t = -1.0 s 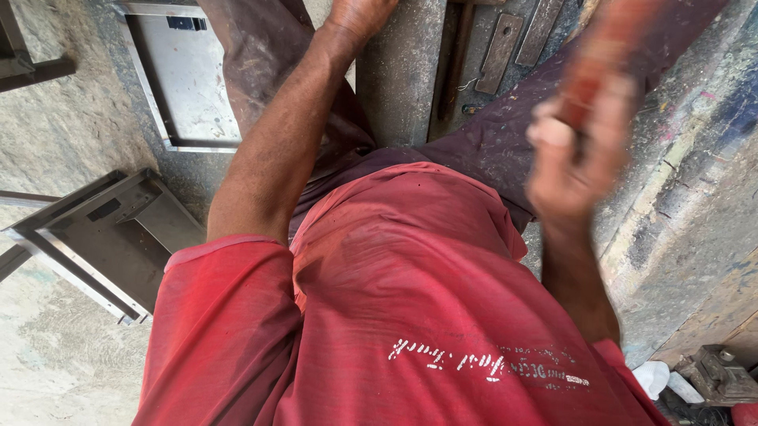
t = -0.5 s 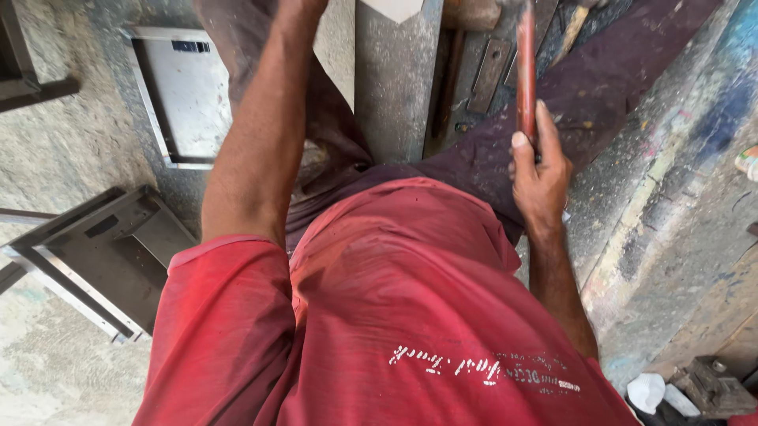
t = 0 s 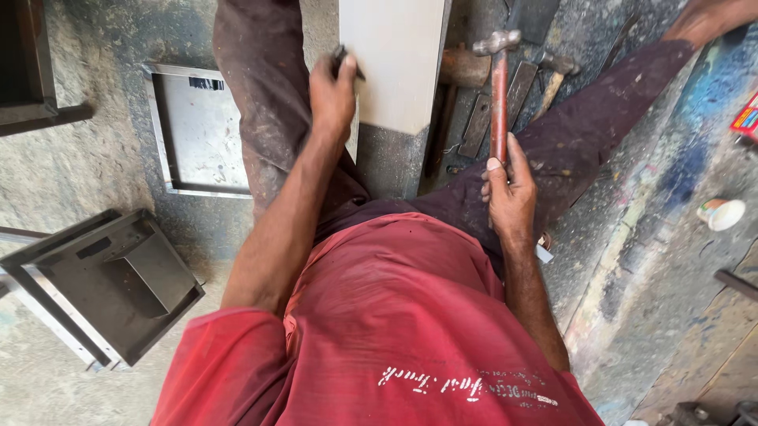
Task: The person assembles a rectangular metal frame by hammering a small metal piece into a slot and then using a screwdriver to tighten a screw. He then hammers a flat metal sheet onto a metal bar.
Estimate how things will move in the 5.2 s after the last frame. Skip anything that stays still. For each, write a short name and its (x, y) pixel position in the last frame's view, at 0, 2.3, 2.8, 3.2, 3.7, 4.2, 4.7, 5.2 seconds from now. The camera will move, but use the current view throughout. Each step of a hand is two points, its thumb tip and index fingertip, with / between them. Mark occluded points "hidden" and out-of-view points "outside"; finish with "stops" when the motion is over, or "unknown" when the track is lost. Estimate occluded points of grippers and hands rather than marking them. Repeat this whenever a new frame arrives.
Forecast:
ball-peen hammer with red handle: (499, 104) (526, 69) (612, 40) (522, 50) (526, 60) (502, 35) (521, 55) (524, 40)
small steel punch: (340, 59) hidden hidden hidden hidden outside outside outside
flat metal sheet with notched corners: (388, 47) (425, 8) stops
right hand: (491, 161)/(510, 132) (522, 139)/(542, 106) (554, 81)/(589, 32) (519, 112)/(540, 75) (523, 131)/(543, 96) (511, 103)/(533, 59) (517, 126)/(536, 93) (524, 120)/(546, 79)

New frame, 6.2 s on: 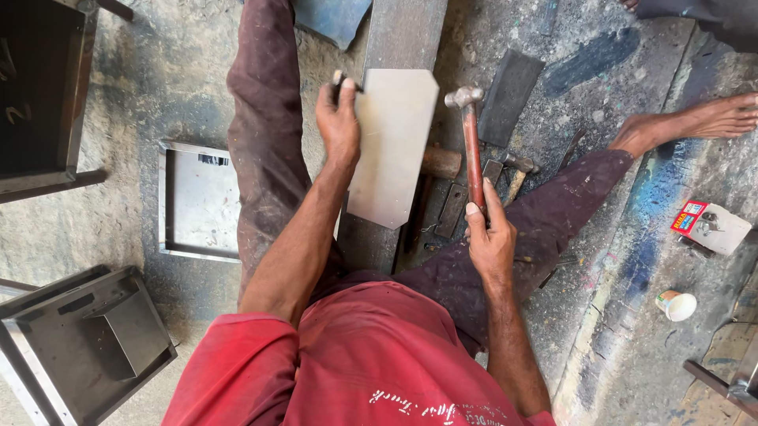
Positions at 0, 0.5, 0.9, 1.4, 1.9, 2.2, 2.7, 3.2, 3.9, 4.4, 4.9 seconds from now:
ball-peen hammer with red handle: (471, 151) (482, 163) (480, 156) (515, 129) (469, 150) (479, 160) (484, 161) (480, 160) (488, 144) (443, 145) (465, 156)
small steel punch: (336, 85) (378, 71) (378, 70) (381, 73) (371, 85) (372, 88) (370, 83) (365, 86) (367, 87) (377, 93) (357, 93)
left hand: (352, 75)/(353, 79) (388, 72)/(384, 79) (389, 73)/(386, 79) (393, 74)/(389, 76) (382, 88)/(377, 89) (382, 93)/(378, 95) (384, 82)/(383, 75) (379, 88)/(377, 90) (382, 89)/(379, 91) (388, 91)/(385, 86) (370, 92)/(368, 87)
right hand: (471, 207)/(486, 181) (478, 219)/(495, 194) (478, 218)/(495, 191) (494, 202)/(521, 169) (469, 206)/(484, 179) (475, 218)/(491, 193) (479, 219)/(495, 195) (476, 221)/(492, 196) (486, 211)/(508, 179) (453, 195)/(467, 162) (471, 214)/(486, 186)

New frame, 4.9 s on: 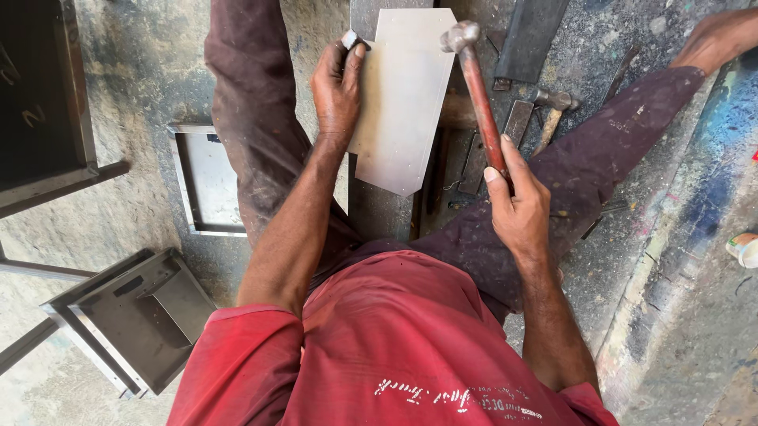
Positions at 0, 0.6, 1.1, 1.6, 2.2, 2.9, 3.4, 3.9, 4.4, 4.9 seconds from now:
ball-peen hammer with red handle: (480, 103) (478, 100) (485, 75) (488, 83) (535, 183) (534, 177) (532, 177) (533, 181) (536, 184) (536, 176)
small steel punch: (348, 45) (350, 44) (354, 45) (326, 53) (385, 114) (384, 135) (385, 138) (387, 138) stops
left hand: (362, 41)/(361, 35) (368, 34)/(365, 31) (371, 35)/(368, 34) (345, 47)/(348, 42) (410, 106)/(406, 104) (405, 130)/(407, 119) (406, 135)/(407, 132) (408, 137)/(410, 129) (411, 144)/(413, 143) (412, 141)/(414, 133)
right hand: (490, 171)/(506, 136) (489, 173)/(508, 136) (495, 162)/(523, 118) (486, 158)/(505, 125) (520, 217)/(530, 211) (522, 205)/(547, 189) (520, 206)/(540, 195) (522, 208)/(544, 197) (522, 211)/(546, 199) (522, 205)/(550, 188)

